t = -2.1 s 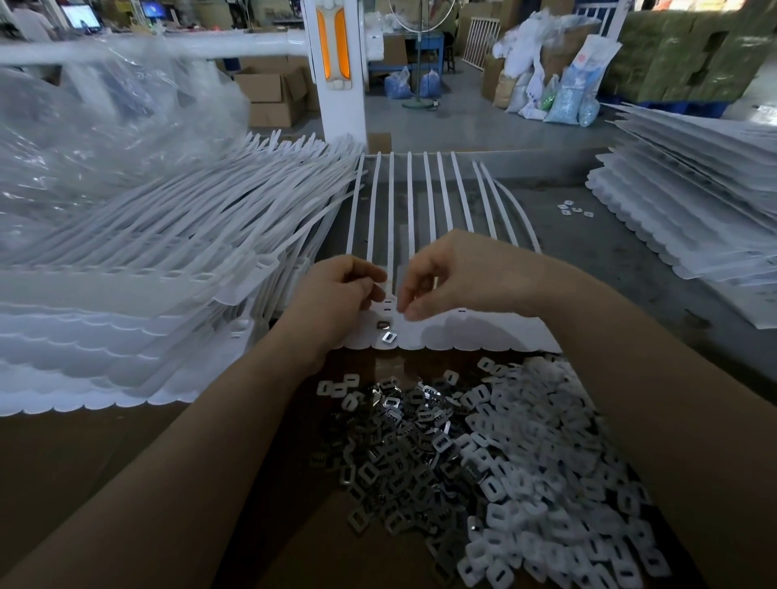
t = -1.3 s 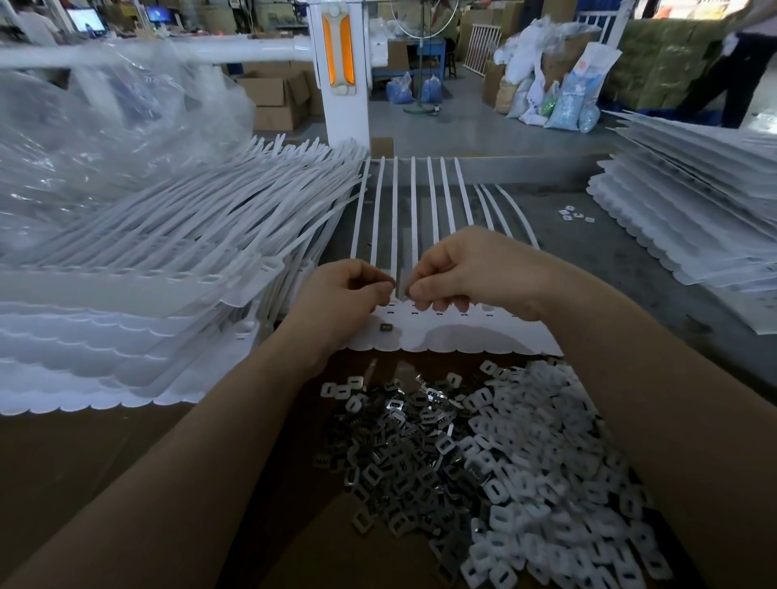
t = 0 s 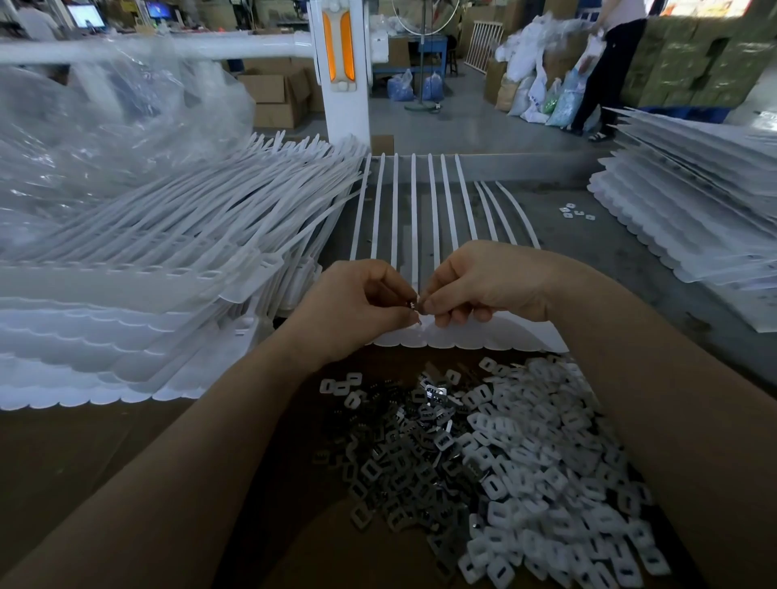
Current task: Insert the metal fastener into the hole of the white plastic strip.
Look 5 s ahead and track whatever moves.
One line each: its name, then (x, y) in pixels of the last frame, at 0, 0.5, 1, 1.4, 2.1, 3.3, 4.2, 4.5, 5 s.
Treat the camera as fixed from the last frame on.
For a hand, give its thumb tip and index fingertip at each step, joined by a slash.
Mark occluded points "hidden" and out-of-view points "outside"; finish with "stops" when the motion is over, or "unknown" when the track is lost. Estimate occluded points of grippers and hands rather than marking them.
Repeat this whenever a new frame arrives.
white plastic strip sheet: (437, 299) (437, 299) (431, 300) (418, 299) stops
small metal fastener: (415, 305) (413, 292) (438, 293) (437, 292) (426, 303) hidden hidden hidden hidden
left hand: (415, 317)/(414, 301) (417, 306)/(409, 293) (438, 342)/(426, 295) (422, 338)/(397, 294) (424, 341)/(398, 294) (461, 376)/(471, 364) (417, 280)/(419, 278) (422, 284)/(420, 276) (419, 288)/(414, 289)
right hand: (420, 309)/(422, 314) (415, 293)/(419, 300) (440, 286)/(446, 294) (437, 288)/(448, 297) (427, 301)/(435, 305) (433, 302)/(435, 304) (414, 273)/(414, 295) (419, 281)/(418, 292) (419, 280)/(420, 283)

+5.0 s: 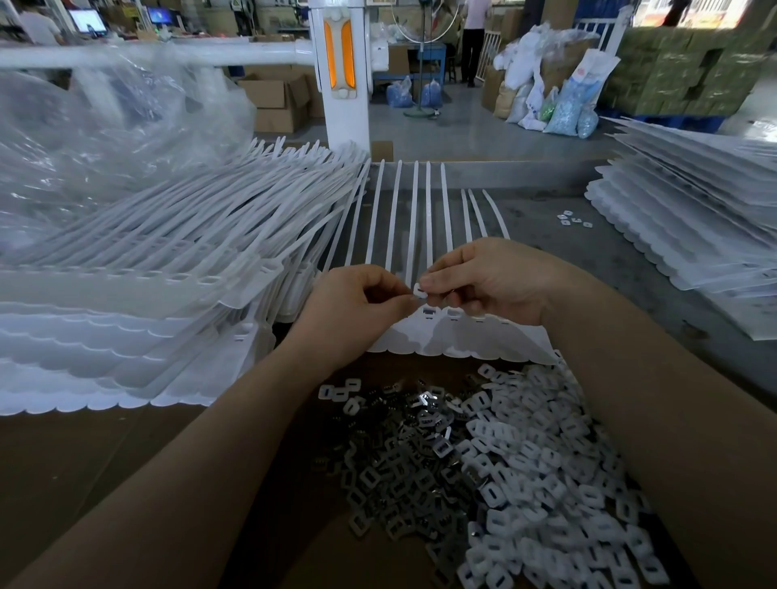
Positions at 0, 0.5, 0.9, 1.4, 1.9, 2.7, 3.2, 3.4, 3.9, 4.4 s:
small white plastic clip: (419, 290) (424, 297) (427, 310) (427, 311) (429, 312) (429, 312) (429, 312) (429, 312) hidden hidden
small metal fastener: hidden hidden hidden hidden hidden (424, 407) (420, 373) (410, 318) (398, 299) (405, 302)
left hand: (419, 298)/(414, 299) (422, 319)/(412, 310) (425, 335)/(410, 320) (425, 333)/(410, 318) (423, 321)/(433, 294) (425, 405)/(437, 389) (424, 364)/(425, 363) (405, 310)/(413, 313) (392, 298)/(394, 289) (400, 304)/(404, 296)
right hand: (419, 289)/(420, 293) (423, 290)/(426, 293) (428, 303)/(435, 306) (424, 308)/(429, 308) (436, 291)/(434, 297) (431, 290)/(431, 295) (432, 286)/(432, 292) (420, 270)/(419, 275) (408, 300)/(397, 294) (406, 295)/(406, 306)

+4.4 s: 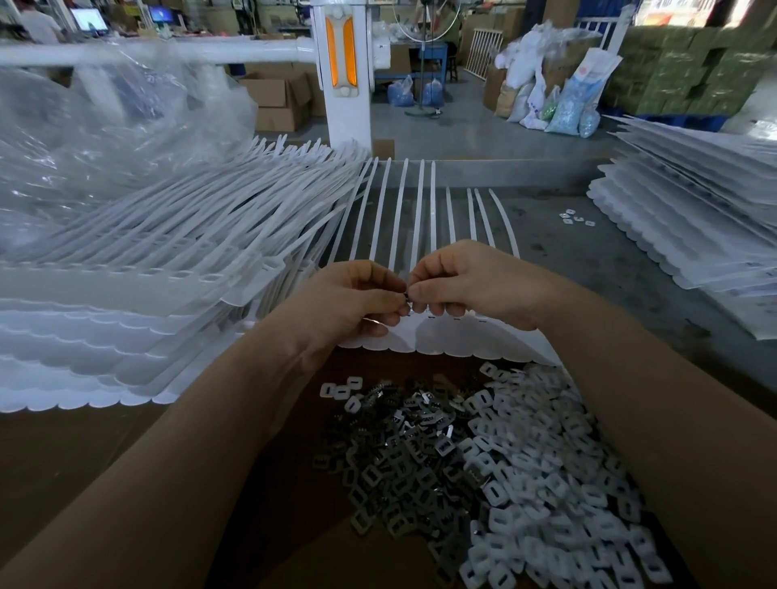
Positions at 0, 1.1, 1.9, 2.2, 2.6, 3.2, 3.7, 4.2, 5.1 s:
left hand: (403, 301)/(407, 293) (404, 300)/(403, 285) (400, 310)/(399, 295) (398, 314)/(400, 298) (393, 320)/(428, 309) (399, 310)/(428, 300) (398, 313)/(419, 309) (407, 310)/(415, 293) (453, 356)/(453, 318)
right hand: (409, 292)/(409, 303) (409, 291)/(402, 288) (407, 286)/(408, 284) (422, 290)/(422, 290) (454, 300)/(465, 309) (462, 313)/(469, 318) (459, 317)/(458, 314) (461, 305)/(459, 306) (472, 311)/(484, 316)

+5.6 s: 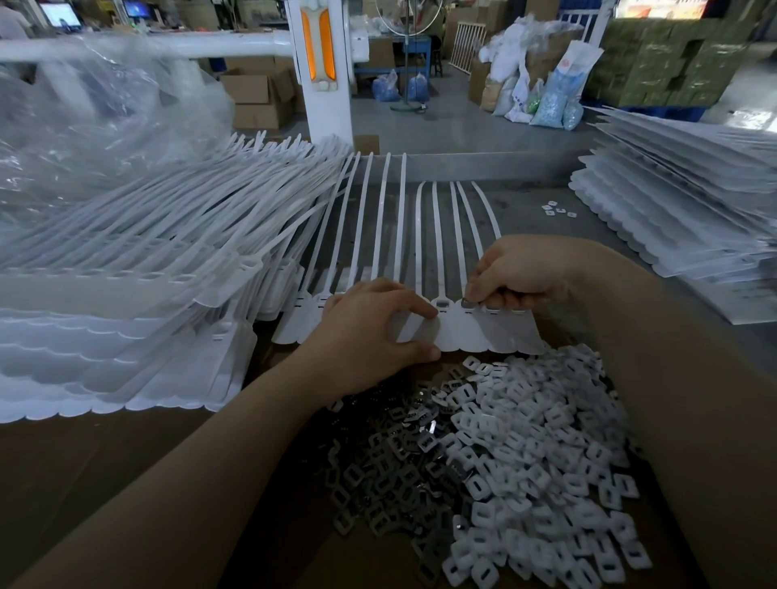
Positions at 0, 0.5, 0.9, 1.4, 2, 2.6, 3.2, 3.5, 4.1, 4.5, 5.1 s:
left hand: (442, 348)/(438, 307) (443, 350)/(441, 308) (442, 352)/(441, 308) (495, 382)/(497, 363) (484, 360)/(485, 358) (417, 322)/(419, 324) (435, 304)/(435, 305) (446, 288)/(442, 296) (456, 301)/(448, 303) (462, 310)/(432, 300) (479, 380)/(487, 366)
right hand: (467, 304)/(482, 310) (465, 307)/(483, 314) (465, 304)/(481, 313) (471, 296)/(480, 305) (462, 277)/(469, 284) (462, 281)/(467, 284) (462, 284)/(468, 289) (459, 284)/(467, 288) (461, 281)/(469, 287) (459, 283)/(466, 285) (455, 290)/(457, 290)

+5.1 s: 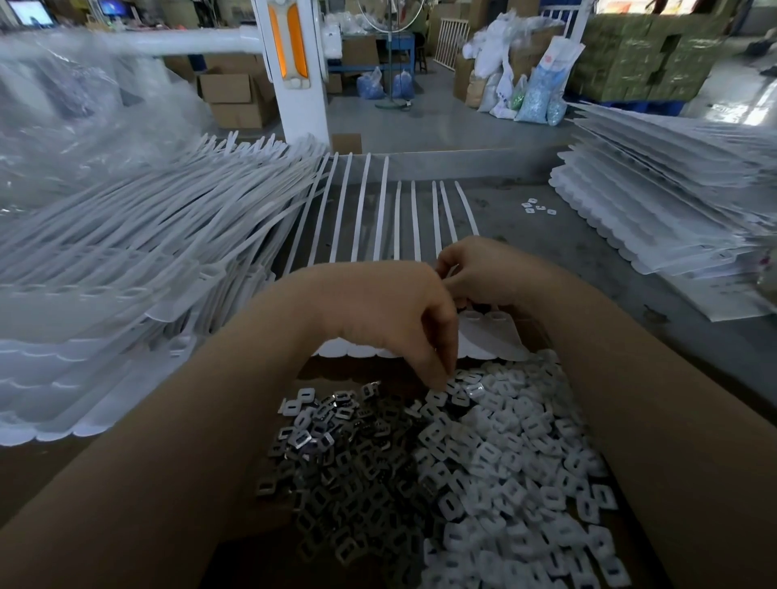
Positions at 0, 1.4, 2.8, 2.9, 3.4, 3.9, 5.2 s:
left hand: (449, 387)/(457, 372) (447, 299)/(455, 300) (440, 300)/(460, 306) (440, 303)/(460, 311) (436, 306)/(461, 317) (442, 320)/(461, 317) (391, 275)/(405, 271)
right hand: (431, 292)/(432, 291) (437, 284)/(440, 285) (436, 286)/(438, 285) (434, 288)/(439, 286) (434, 288)/(438, 287) (436, 288)/(441, 286) (351, 411)/(345, 400)

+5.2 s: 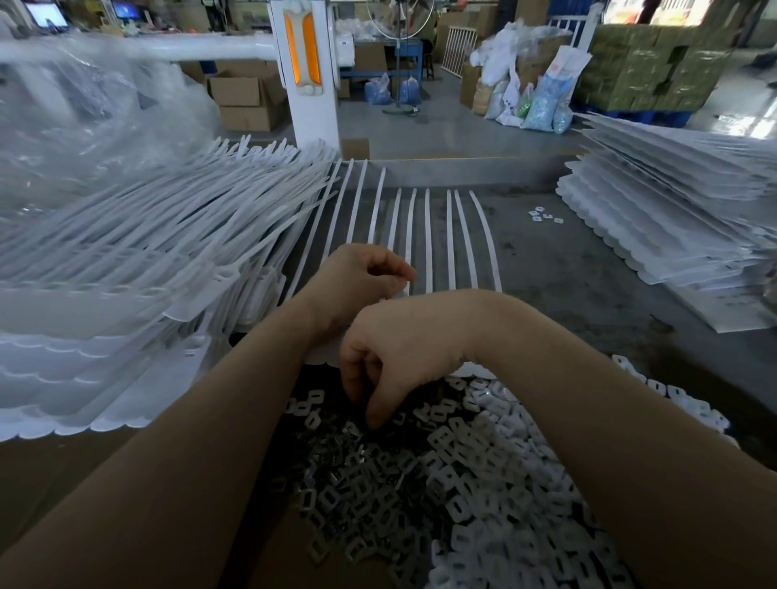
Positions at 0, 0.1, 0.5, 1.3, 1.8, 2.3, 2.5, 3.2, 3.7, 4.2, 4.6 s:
white plastic strip sheet: (393, 313) (394, 313) (394, 313) (395, 314) (404, 310) (405, 310) (405, 309) (411, 310) stops
small metal fastener: hidden hidden (372, 419) (440, 301) (460, 293) (460, 292) (458, 293) (491, 289) (509, 297) (496, 311) (494, 314)
left hand: (400, 280)/(414, 276) (403, 281)/(415, 279) (403, 283)/(415, 282) (451, 322)/(445, 304) (477, 350)/(461, 296) (477, 350)/(461, 300) (476, 350)/(460, 299) (484, 351)/(468, 298) stops
right hand: (360, 413)/(354, 402) (360, 411)/(354, 401) (364, 413)/(356, 403) (440, 296)/(436, 302) (464, 295)/(455, 297) (456, 294)/(458, 295) (454, 291)/(461, 294) (493, 287)/(489, 286) (512, 293)/(503, 293) (500, 306)/(492, 307) (497, 310)/(493, 313)

